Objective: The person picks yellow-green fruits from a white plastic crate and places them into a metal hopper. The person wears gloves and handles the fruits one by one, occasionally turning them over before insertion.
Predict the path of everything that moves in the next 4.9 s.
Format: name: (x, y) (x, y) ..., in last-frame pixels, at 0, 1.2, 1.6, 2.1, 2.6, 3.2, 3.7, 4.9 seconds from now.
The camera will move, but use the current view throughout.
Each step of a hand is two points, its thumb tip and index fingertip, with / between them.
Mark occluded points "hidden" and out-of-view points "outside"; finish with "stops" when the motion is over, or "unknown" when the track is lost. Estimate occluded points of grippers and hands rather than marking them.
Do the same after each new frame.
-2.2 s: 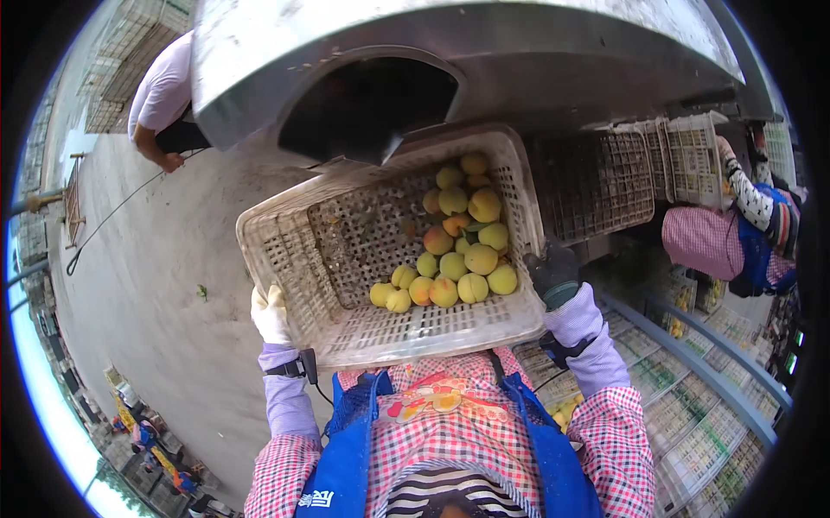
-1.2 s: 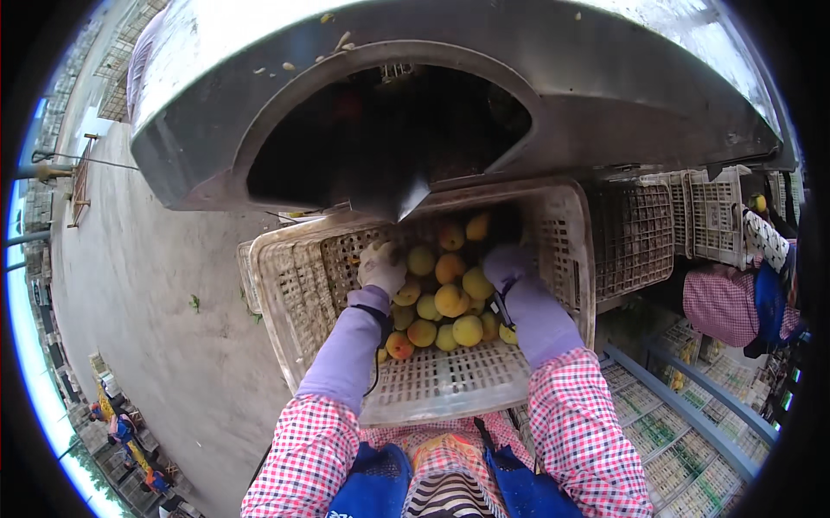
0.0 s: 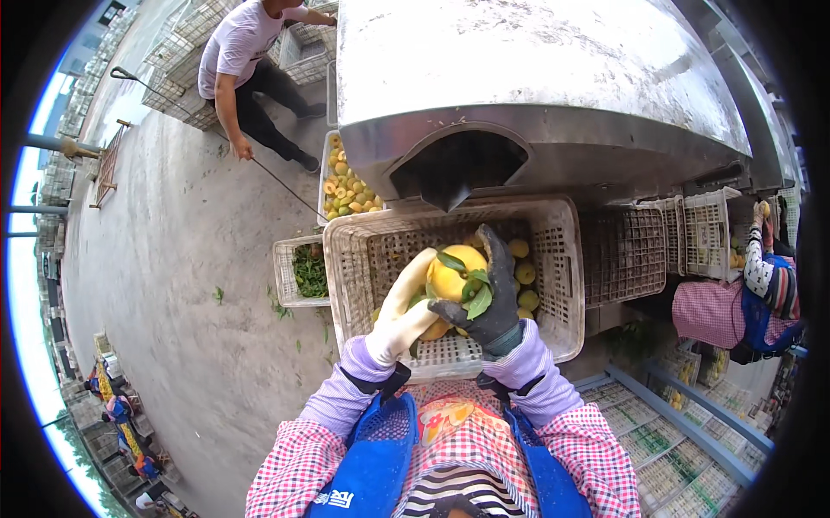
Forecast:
pale yellow peach with a leaf: (429, 321) (418, 252) (443, 173) hidden hidden hidden hidden hidden
pale green peach: hidden hidden hidden hidden (436, 256) (395, 250) (430, 252) hidden
red-blushed peach: hidden hidden hidden hidden (470, 263) (409, 295) (426, 300) (425, 259)
left hand: (439, 302)/(435, 254) (422, 264)/(415, 216) (390, 235)/(406, 219) (456, 271)/(439, 246) (446, 260)/(433, 241) (401, 254)/(384, 225) (398, 247)/(422, 226) (397, 231)/(433, 239)
right hand: (429, 309)/(482, 231) (425, 267)/(448, 203) (427, 187)/(440, 151) (503, 254)/(503, 240) (464, 273)/(479, 243) (432, 211)/(460, 171) (425, 305)/(450, 235) (426, 298)/(457, 212)

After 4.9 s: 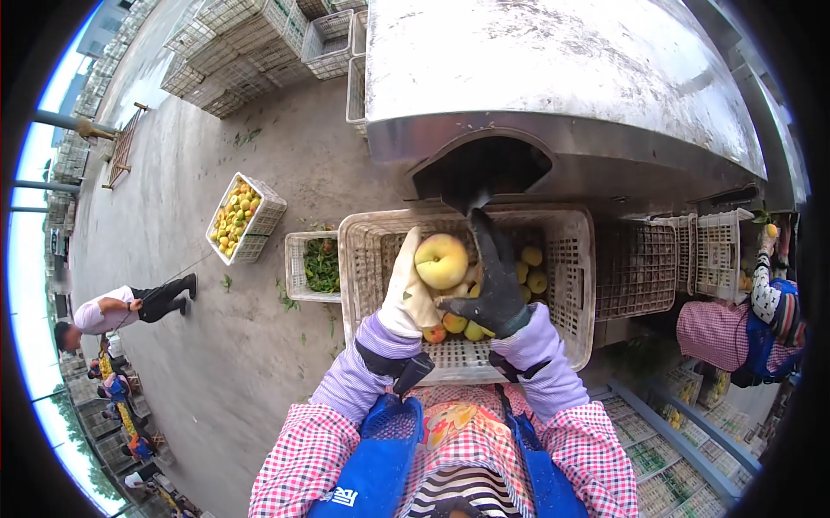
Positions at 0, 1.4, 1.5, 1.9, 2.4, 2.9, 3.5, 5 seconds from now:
yellow-green peach: hidden hidden hidden (489, 249) (500, 236) (506, 211) hidden hidden
orange peach with a leaf: hidden hidden hidden (464, 276) (461, 240) (473, 241) (465, 197) hidden
yellow peach: hidden hidden hidden hidden hidden hidden (512, 207) (521, 242)
left hand: (415, 231)/(450, 242) (481, 274)/(476, 263) (478, 270)/(473, 263) (467, 228)/(493, 235) (467, 197)/(495, 208) (484, 204)/(493, 204) (447, 170)/(468, 167) (487, 251)/(484, 251)
right hand: (439, 300)/(477, 216) (544, 271)/(546, 274) (543, 271)/(545, 273) (493, 257)/(495, 225) (495, 261)/(505, 210) (497, 231)/(520, 195) (487, 175)/(515, 132) (523, 269)/(525, 254)

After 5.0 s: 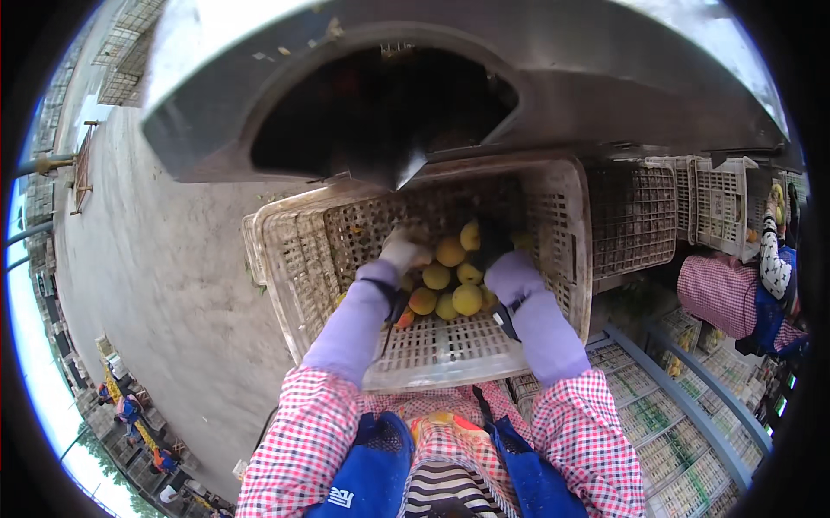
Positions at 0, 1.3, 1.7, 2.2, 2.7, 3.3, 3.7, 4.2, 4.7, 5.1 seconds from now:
yellow peach: hidden hidden hidden (380, 318) (359, 256) (389, 247) (396, 110) hidden hidden hidden
yellow-green peach: hidden hidden hidden hidden hidden hidden hidden hidden (445, 300) (423, 275)
yellow-green peach: hidden hidden hidden hidden hidden hidden hidden hidden (416, 339) (382, 341)
left hand: (433, 245)/(432, 239) (382, 231)/(353, 213) (365, 251)/(358, 248) (402, 310)/(410, 268) (314, 238)/(356, 217) (354, 248)/(381, 201) (380, 229)/(380, 207) (451, 264)/(451, 247) (417, 302)/(453, 278) (379, 294)/(414, 232)
right hand: (479, 270)/(482, 245) (449, 213)/(462, 180) (464, 269)/(468, 254) (416, 328)/(450, 245) (382, 187)/(390, 131) (377, 273)/(411, 191) (389, 131)/(414, 87) (506, 257)/(511, 243) (442, 336)/(453, 266) (401, 308)/(459, 238)

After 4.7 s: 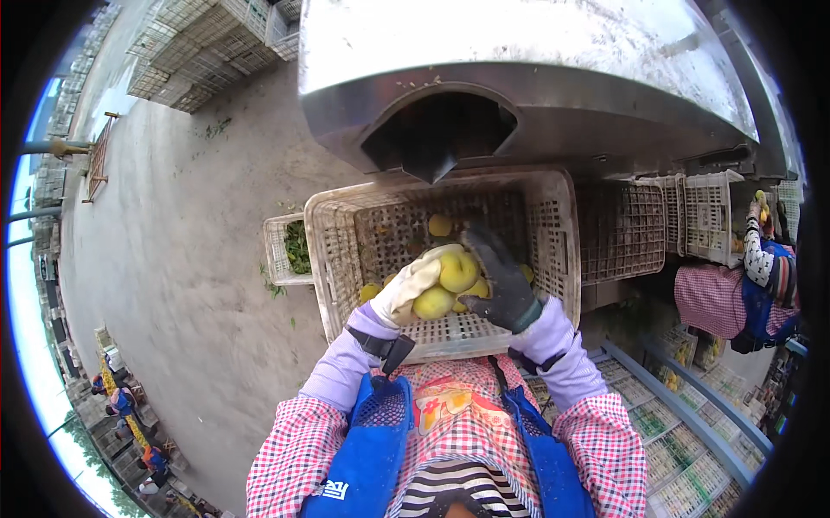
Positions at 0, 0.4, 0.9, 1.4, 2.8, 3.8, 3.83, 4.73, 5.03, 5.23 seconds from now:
yellow-green peach: (456, 271) (444, 239) hidden hidden hidden hidden hidden hidden hidden hidden
yellow-green peach: (433, 303) (412, 288) (393, 236) (429, 241) hidden hidden hidden hidden hidden hidden
yellow-green peach: hidden hidden hidden hidden (464, 275) (429, 126) (423, 122) hidden hidden hidden
yellow peach: hidden hidden hidden hidden (435, 245) (380, 232) (380, 232) (431, 182) (427, 133) hidden
pale green peach: hidden hidden hidden hidden (437, 281) (384, 287) (383, 287) (392, 295) (392, 278) (397, 252)
left hand: (436, 267)/(462, 257) (417, 241)/(437, 212) (370, 206)/(404, 196) (410, 229)/(421, 200) (428, 249)/(453, 248) (348, 242)/(401, 232) (348, 240)/(404, 231) (367, 241)/(418, 234) (363, 227)/(412, 222) (368, 225)/(401, 213)
right hand: (453, 302)/(463, 243) (425, 269)/(469, 214) (404, 168)/(437, 122) (412, 268)/(449, 216) (462, 295)/(463, 243) (410, 165)/(436, 125) (411, 163)/(437, 121) (425, 204)/(444, 156) (413, 149)/(432, 111) (402, 222)/(432, 150)

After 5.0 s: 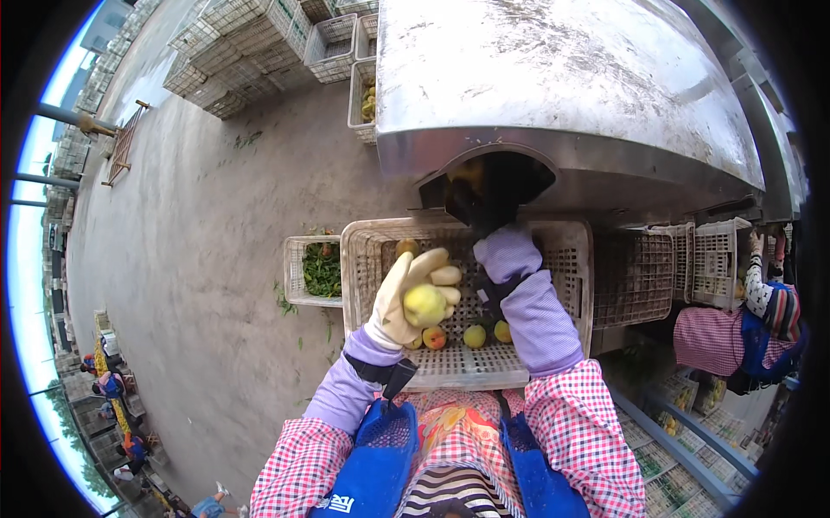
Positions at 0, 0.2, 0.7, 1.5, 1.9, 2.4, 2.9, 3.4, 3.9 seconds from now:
pale green peach: (424, 304) (431, 281) (465, 241) hidden hidden hidden hidden hidden hidden
yellow creased peach: hidden hidden hidden (439, 269) (473, 282) (460, 174) hidden hidden hidden
yellow-green peach: hidden hidden hidden hidden (433, 301) (429, 266) (457, 264) hidden hidden
left hand: (403, 254)/(446, 255) (409, 253)/(438, 245) (410, 233)/(446, 233) (413, 257)/(410, 257) (447, 278)/(463, 267) (399, 250)/(427, 239) (468, 281)/(459, 236) (404, 275)/(396, 278) (428, 295)/(426, 300)
right hand: (452, 188)/(474, 155) (442, 253)/(475, 191) (448, 263)/(477, 217) (434, 290)/(444, 265) (454, 311)/(488, 259) (468, 261)/(475, 237) (435, 282)/(476, 231) (461, 233)/(478, 202) (467, 344)/(461, 319)

